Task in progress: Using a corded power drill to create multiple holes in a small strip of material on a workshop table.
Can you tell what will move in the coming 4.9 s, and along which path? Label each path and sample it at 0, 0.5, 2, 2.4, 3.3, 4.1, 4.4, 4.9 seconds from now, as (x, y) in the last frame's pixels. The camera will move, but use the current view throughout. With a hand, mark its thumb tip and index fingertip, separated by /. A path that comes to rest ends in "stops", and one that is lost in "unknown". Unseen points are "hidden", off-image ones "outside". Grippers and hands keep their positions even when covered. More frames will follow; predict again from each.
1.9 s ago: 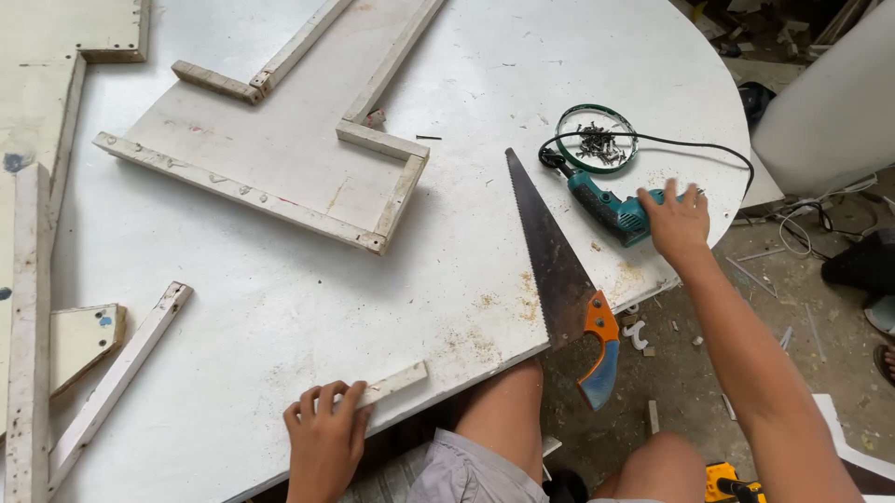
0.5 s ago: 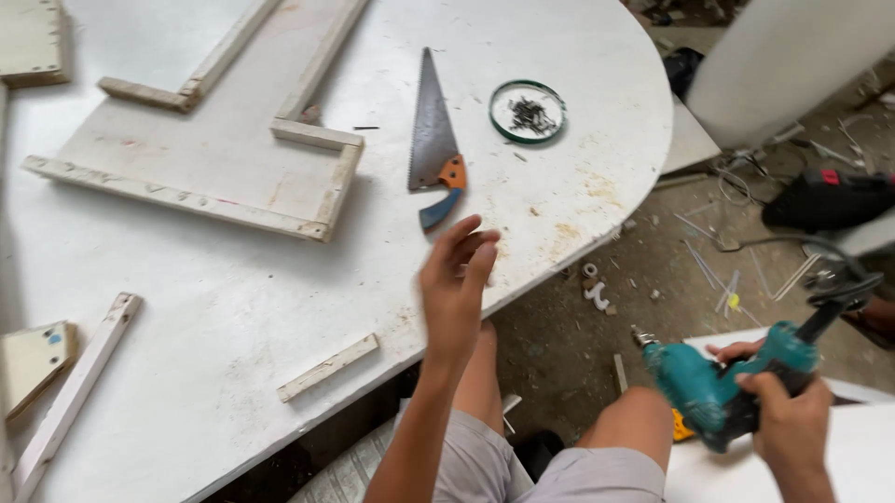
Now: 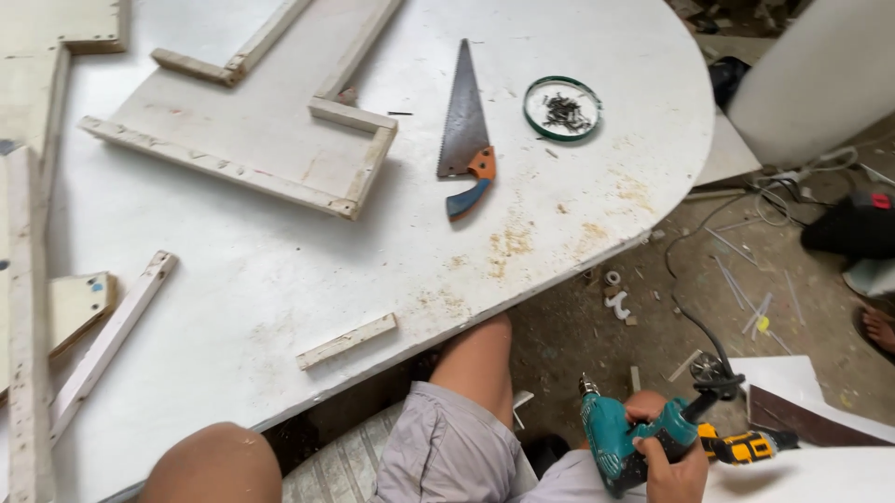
teal corded power drill: (625, 439) (612, 463) (546, 393) (578, 403) (540, 377) (530, 363) (529, 363) (541, 365)
short white wooden strip: (347, 341) (347, 341) (347, 341) (364, 334) (421, 320) (405, 324) (405, 324) (423, 320)
right hand: (639, 441)/(632, 416) (625, 468)/(625, 440) (536, 461)/(550, 450) (584, 464)/(570, 413) (545, 431)/(536, 396) (532, 408)/(524, 403) (531, 410)/(520, 409) (547, 411)/(538, 400)

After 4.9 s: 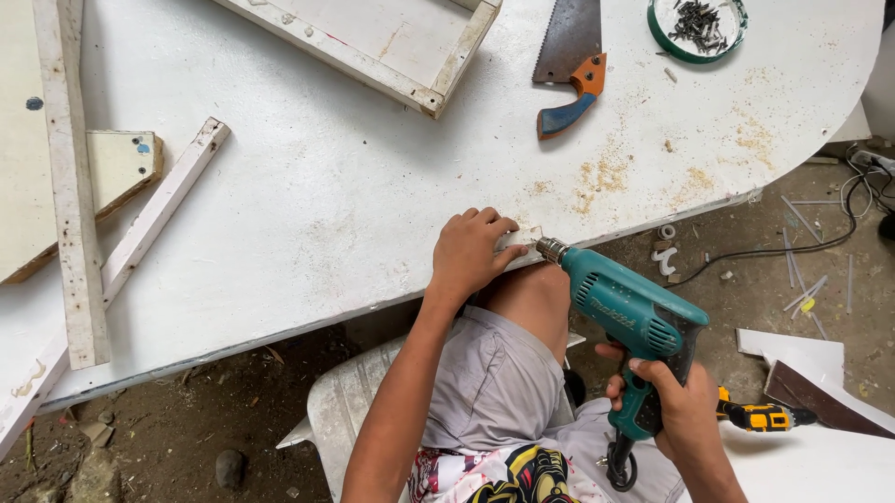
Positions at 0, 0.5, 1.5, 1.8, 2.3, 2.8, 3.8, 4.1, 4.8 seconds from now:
teal corded power drill: (632, 314) (634, 314) (701, 352) (718, 371) (722, 389) (737, 405) (668, 308) (646, 301) (648, 292)
left hand: (527, 247)/(513, 233) (525, 248)/(510, 235) (561, 254)/(566, 246) (592, 267)/(598, 268) (611, 275)/(613, 281) (633, 293)/(631, 282) (511, 243)/(503, 234) stops
right hand: (634, 362)/(618, 348) (630, 360)/(617, 348) (727, 410)/(657, 388) (741, 441)/(672, 407) (743, 463)/(680, 418) (756, 478)/(690, 426) (680, 369)/(653, 343) (656, 356)/(624, 342) (662, 344)/(637, 337)

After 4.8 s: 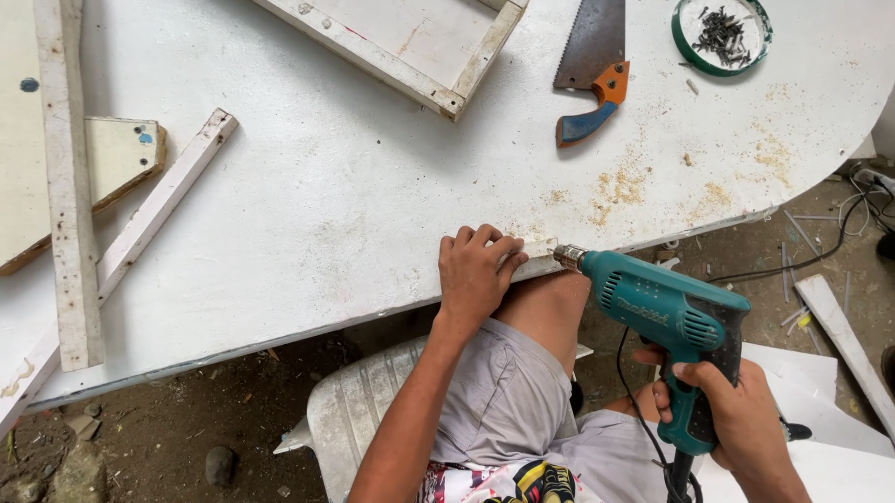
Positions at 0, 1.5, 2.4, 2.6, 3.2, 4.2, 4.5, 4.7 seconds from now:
teal corded power drill: (666, 312) (665, 248) (664, 227) (664, 223) (658, 251) (651, 239) stops
short white wooden strip: (515, 254) (516, 257) (511, 261) (512, 259) (497, 256) stops
left hand: (525, 254)/(517, 249) (508, 268)/(515, 250) stops
right hand: (679, 367)/(651, 357) (677, 290)/(696, 310) (676, 248)/(673, 246) (664, 248)/(663, 244) (659, 289)/(645, 228) (667, 275)/(658, 240) (661, 271)/(653, 235) (660, 269)/(645, 228)

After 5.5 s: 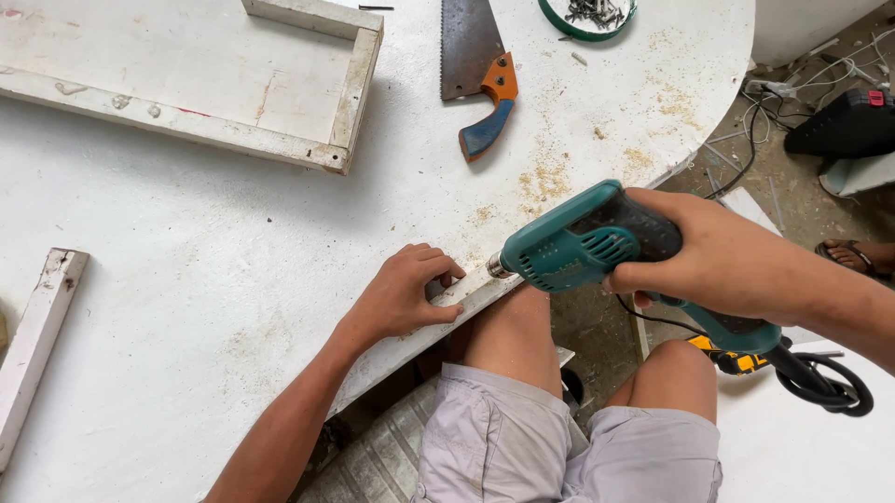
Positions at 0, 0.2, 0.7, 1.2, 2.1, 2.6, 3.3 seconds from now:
teal corded power drill: (598, 245) (597, 237) (596, 229) (600, 242) (625, 261) (616, 254) (618, 246)
short white wooden strip: (456, 291) (456, 292) (457, 290) (451, 290) (424, 310) stops
left hand: (458, 308)/(458, 287) (458, 307)/(458, 287) (458, 308)/(457, 286) (460, 308)/(460, 284) (643, 190)/(617, 235) (598, 223)/(588, 250) (630, 216)/(534, 235)
right hand: (615, 284)/(603, 262) (606, 274)/(602, 261) (598, 261)/(589, 247) (602, 271)/(589, 249) (598, 310)/(588, 281) (710, 333)/(608, 287) (826, 216)/(724, 204)

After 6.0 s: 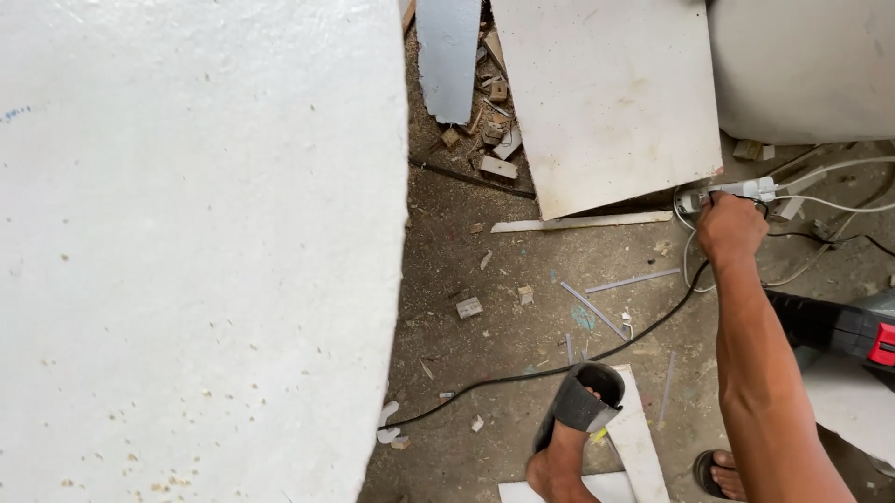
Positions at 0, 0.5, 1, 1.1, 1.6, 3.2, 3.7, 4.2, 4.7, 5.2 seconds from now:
right hand: (707, 198)/(711, 217) (736, 241)/(736, 247) unknown

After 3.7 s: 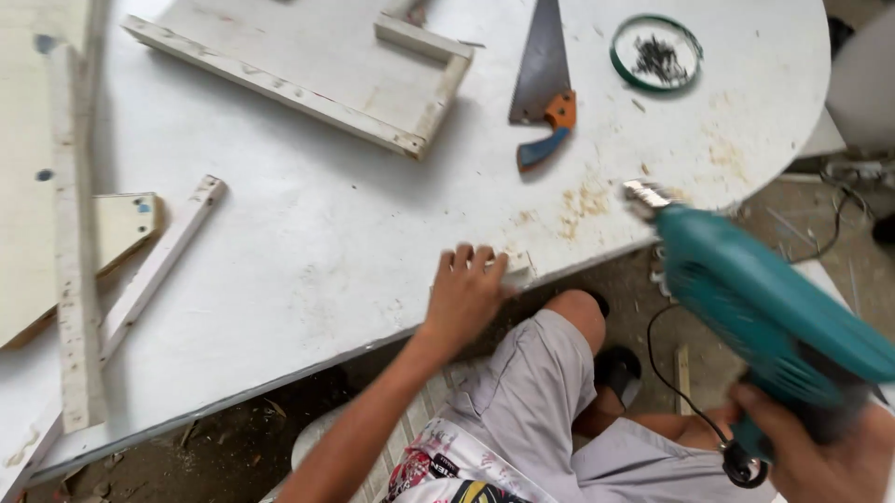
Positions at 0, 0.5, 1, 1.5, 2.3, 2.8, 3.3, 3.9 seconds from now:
teal corded power drill: (762, 314) (649, 308) (645, 316) (646, 311) (646, 264) (654, 254) (636, 259) (600, 252)
left hand: (513, 289)/(500, 258) (497, 264)/(493, 252) (509, 274)/(499, 256) stops
right hand: (742, 381)/(741, 406) (662, 356)/(667, 364) (658, 366)/(662, 373) (663, 361)/(669, 367) (671, 310)/(670, 303) (683, 295)/(683, 291) (652, 299)/(652, 241) (596, 287)/(607, 217)

